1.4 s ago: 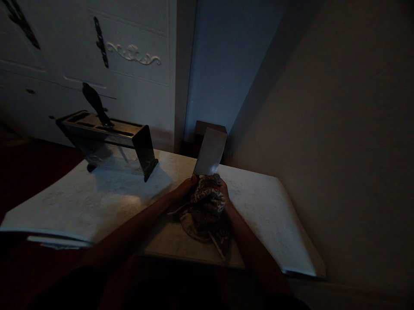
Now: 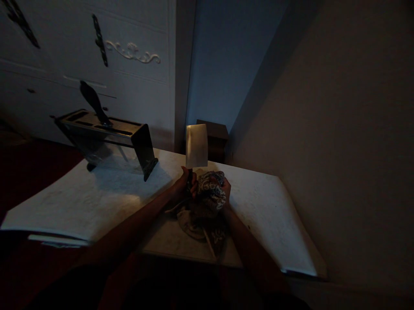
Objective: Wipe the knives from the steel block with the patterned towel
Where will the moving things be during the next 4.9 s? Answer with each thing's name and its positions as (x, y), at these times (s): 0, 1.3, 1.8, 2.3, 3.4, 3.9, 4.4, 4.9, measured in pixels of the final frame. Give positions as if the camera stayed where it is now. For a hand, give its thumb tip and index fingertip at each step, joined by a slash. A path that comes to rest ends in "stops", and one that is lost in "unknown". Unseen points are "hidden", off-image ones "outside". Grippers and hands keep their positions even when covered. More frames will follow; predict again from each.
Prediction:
steel cleaver with black handle: (195, 153) (220, 164) (225, 165) (226, 164) (232, 164) (232, 163) (230, 163) (232, 165)
left hand: (185, 166)/(193, 183) (203, 186)/(206, 181) (203, 180)/(203, 175) (206, 190)/(208, 176) (201, 188)/(203, 189) (205, 191)/(205, 186) (203, 189)/(204, 188) (207, 193)/(206, 184)
right hand: (211, 178)/(213, 178) (206, 180)/(204, 176) unknown

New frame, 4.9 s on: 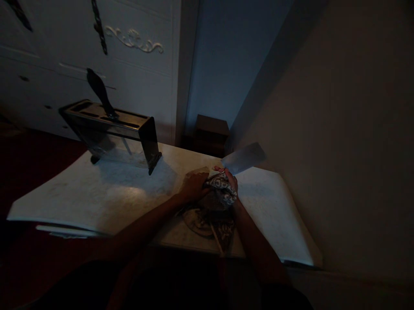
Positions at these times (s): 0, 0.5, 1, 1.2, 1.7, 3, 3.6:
patterned towel: (215, 203) (216, 203) (216, 204) (216, 206) (214, 211) stops
steel cleaver with black handle: (237, 161) (237, 163) (239, 163) (237, 163) (230, 165) (213, 156) (208, 152)
left hand: (211, 188)/(210, 179) (212, 186)/(209, 170) (210, 178)/(213, 179) (213, 189)/(213, 179) (210, 191)/(210, 185) (209, 178)/(205, 179) (205, 174)/(200, 178)
right hand: (226, 169)/(219, 171) (226, 169)/(219, 170) (227, 169)/(220, 171) (222, 173)/(216, 174) (217, 175)/(213, 175) (221, 173)/(218, 177) (222, 172)/(220, 178)

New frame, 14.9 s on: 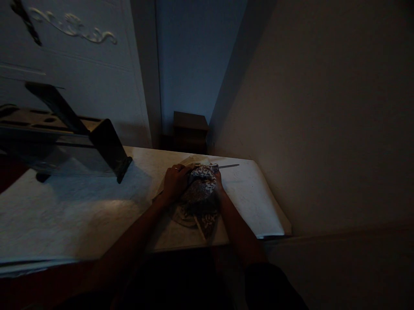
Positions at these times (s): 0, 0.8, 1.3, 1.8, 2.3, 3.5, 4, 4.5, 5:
patterned towel: (200, 193) (203, 184) (202, 184) (200, 189) (199, 195) (197, 201) (194, 202) (198, 203) (200, 202)
slim knife with black handle: (212, 167) (187, 169) (183, 166) (187, 164) (204, 164) (204, 160) (200, 157) (200, 162) (202, 162)
left hand: (187, 174)/(192, 168) (178, 168)/(171, 160) (171, 161)/(169, 161) (177, 163)/(173, 159) (191, 170)/(190, 171) (189, 165)/(189, 173) (186, 164)/(187, 171) (193, 173)/(193, 174) (192, 172)/(193, 176)
right hand: (206, 168)/(207, 167) (220, 168)/(217, 167) (221, 167)/(217, 167) unknown

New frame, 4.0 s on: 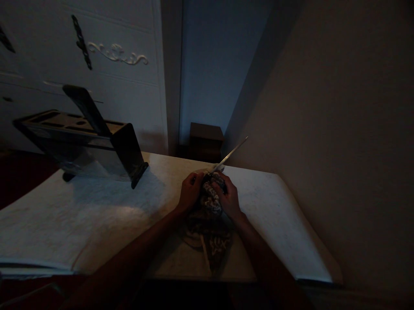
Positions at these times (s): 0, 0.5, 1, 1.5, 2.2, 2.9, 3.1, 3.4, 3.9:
slim knife with black handle: (217, 166) (217, 171) (220, 172) (221, 171) (220, 170) (223, 172) (224, 172) (224, 172) (219, 170)
left hand: (202, 173)/(203, 181) (209, 183)/(209, 185) (209, 182)/(209, 187) (208, 179)/(209, 183) (210, 184)/(210, 181) (213, 178)/(209, 182) (212, 179)/(208, 184) (210, 178)/(211, 191) (209, 178)/(208, 189)

